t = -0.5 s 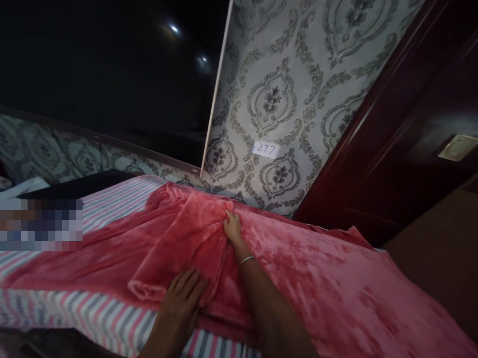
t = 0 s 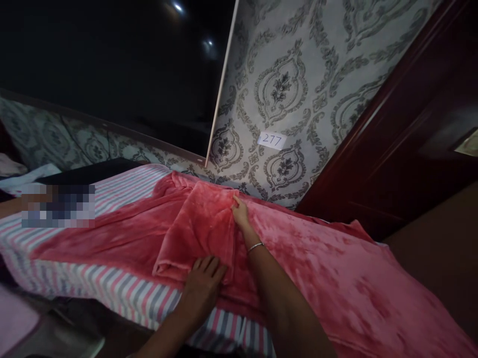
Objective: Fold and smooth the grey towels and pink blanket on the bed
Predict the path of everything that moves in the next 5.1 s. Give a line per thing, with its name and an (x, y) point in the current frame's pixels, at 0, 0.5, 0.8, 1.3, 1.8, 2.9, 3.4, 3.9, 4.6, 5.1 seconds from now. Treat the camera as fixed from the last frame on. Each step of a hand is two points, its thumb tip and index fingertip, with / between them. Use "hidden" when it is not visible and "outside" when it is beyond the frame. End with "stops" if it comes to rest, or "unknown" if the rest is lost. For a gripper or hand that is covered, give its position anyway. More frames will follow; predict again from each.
pink fleece blanket: (291, 257) (292, 257) (296, 263) (300, 270) (295, 265) (280, 256) (280, 256) (284, 255) stops
left hand: (212, 276)/(225, 266) (221, 275)/(232, 266) (228, 272)/(234, 264) (220, 288)/(224, 282) (182, 285)/(179, 288) (243, 193)/(240, 191) (242, 197)/(241, 199) (225, 190)/(222, 190) (219, 197)/(214, 190) (219, 198)/(214, 190)

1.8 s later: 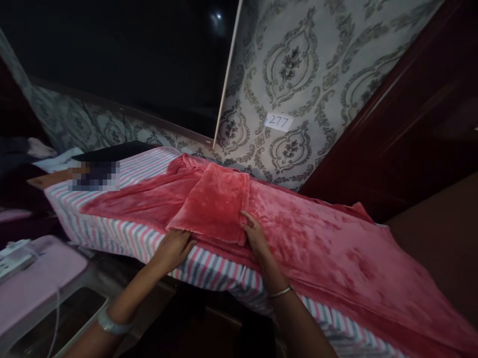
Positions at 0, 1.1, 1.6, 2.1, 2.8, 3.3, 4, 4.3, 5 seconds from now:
pink fleece blanket: (291, 235) (279, 229) (279, 229) (283, 227) stops
left hand: (194, 239)/(191, 243) (247, 173)/(245, 171) (247, 178)/(246, 179) (231, 170)/(228, 170) (225, 177)/(220, 171) (224, 178)/(220, 171) (224, 175)/(221, 169) (220, 188)/(218, 178) (217, 200)/(214, 188)
right hand: (240, 225)/(239, 211) (236, 229)/(236, 212) (240, 228)/(239, 215) (243, 194)/(251, 181) (236, 183)/(245, 180) (236, 183)/(244, 180) (239, 181)/(245, 178) (234, 191)/(241, 184) (228, 202)/(239, 194)

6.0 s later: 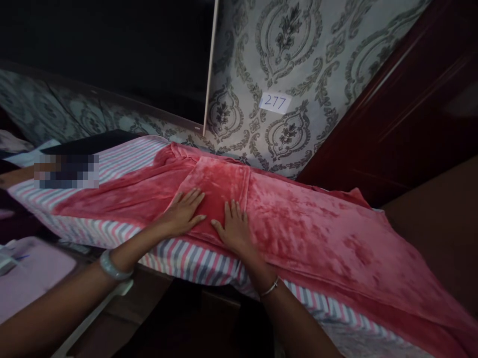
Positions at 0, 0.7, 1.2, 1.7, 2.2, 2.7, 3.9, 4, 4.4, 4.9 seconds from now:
left hand: (204, 213)/(203, 194) (201, 221)/(200, 200) (199, 218)/(199, 199) (203, 202)/(204, 186) (210, 199)/(209, 186) (209, 199)/(208, 185) (221, 171)/(217, 162) (222, 170)/(217, 161) (218, 191)/(217, 178) (214, 194)/(214, 181)
right hand: (213, 217)/(226, 201) (212, 222)/(226, 205) (212, 221)/(225, 204) (215, 195)/(222, 182) (219, 198)/(231, 188) (221, 197)/(230, 188) (231, 174)/(241, 169) (233, 175)/(242, 169) (228, 190)/(237, 182) (228, 196)/(236, 186)

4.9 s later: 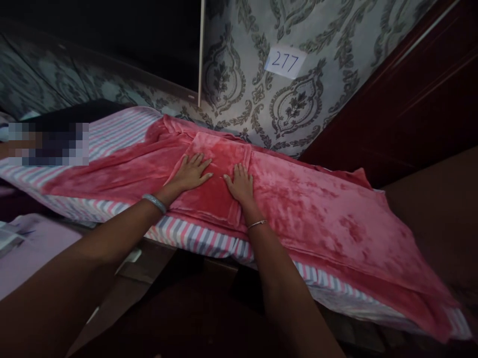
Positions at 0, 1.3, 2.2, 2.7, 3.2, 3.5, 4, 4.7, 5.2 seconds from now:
left hand: (210, 174)/(210, 160) (205, 190)/(206, 173) (205, 192)/(206, 176) (207, 194)/(207, 176) (206, 195)/(205, 177) (204, 194)/(205, 178) (204, 190)/(209, 175) (216, 201)/(217, 188) (176, 184)/(172, 173)
right hand: (225, 175)/(234, 165) (210, 198)/(223, 183) (213, 200)/(222, 184) (218, 204)/(223, 189) (207, 190)/(213, 177) (219, 198)/(227, 184) (234, 200)/(240, 187) (303, 238)/(307, 225) (290, 241)/(291, 223)

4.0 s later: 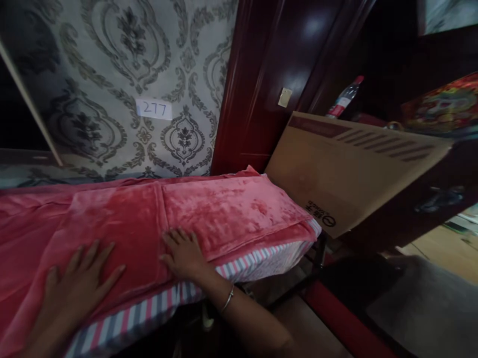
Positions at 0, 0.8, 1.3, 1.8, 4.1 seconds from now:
pink fleece blanket: (196, 214) (196, 214) (205, 224) (205, 225) (180, 236)
left hand: (116, 267)/(119, 243) (138, 269)/(137, 252) (52, 293)/(41, 280) (53, 281)/(33, 269) (85, 222)/(82, 209)
right hand: (160, 253)/(163, 234) (237, 242)/(237, 230) (228, 253)/(224, 237) (132, 307)/(126, 273) (64, 296)/(85, 256)

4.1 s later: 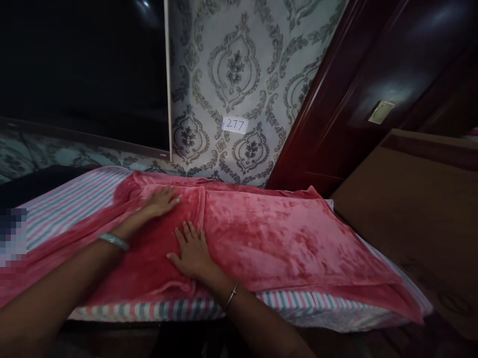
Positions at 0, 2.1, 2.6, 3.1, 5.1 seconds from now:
pink fleece blanket: (239, 237) hidden (234, 219) (234, 219) (221, 232)

